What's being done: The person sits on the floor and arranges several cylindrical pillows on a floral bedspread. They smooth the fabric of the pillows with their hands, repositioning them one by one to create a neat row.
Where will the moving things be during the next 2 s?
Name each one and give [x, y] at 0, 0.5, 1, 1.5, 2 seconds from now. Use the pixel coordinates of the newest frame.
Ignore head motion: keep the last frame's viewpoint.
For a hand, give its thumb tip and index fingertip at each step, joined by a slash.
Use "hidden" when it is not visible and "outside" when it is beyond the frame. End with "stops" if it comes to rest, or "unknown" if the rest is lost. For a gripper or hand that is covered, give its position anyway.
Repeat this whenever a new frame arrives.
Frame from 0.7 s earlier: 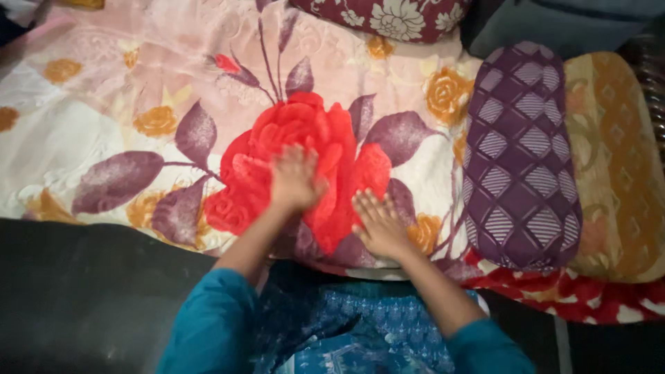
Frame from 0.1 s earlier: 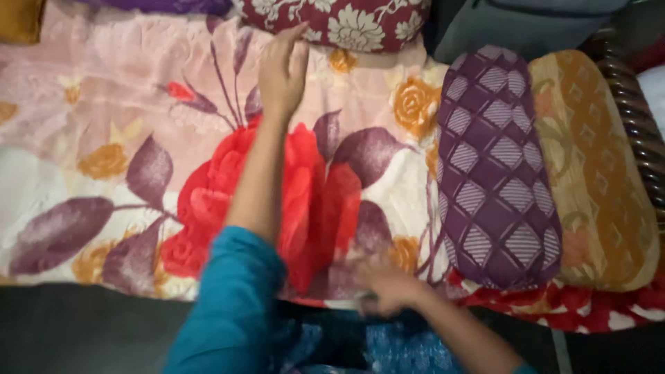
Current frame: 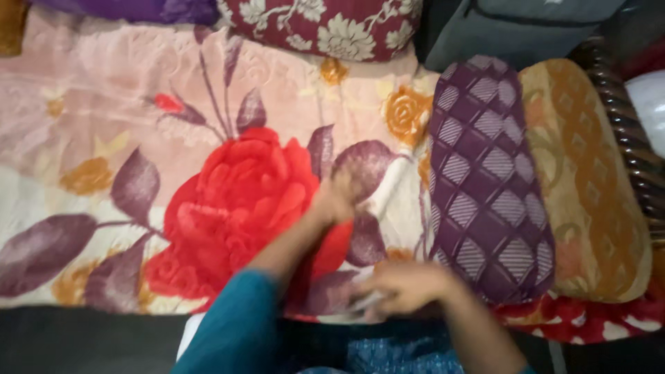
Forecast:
pink floral bedspread with red rose: [223, 177] [230, 178] [243, 172] [225, 183] [212, 181]
left hand: [364, 200]/[369, 171] [381, 116]/[370, 90] [418, 329]/[418, 313] [254, 211]/[233, 188] [123, 199]/[98, 196]
right hand: [379, 309]/[347, 285] [332, 295]/[326, 264] [374, 189]/[384, 164] [374, 278]/[367, 263] [233, 223]/[222, 200]

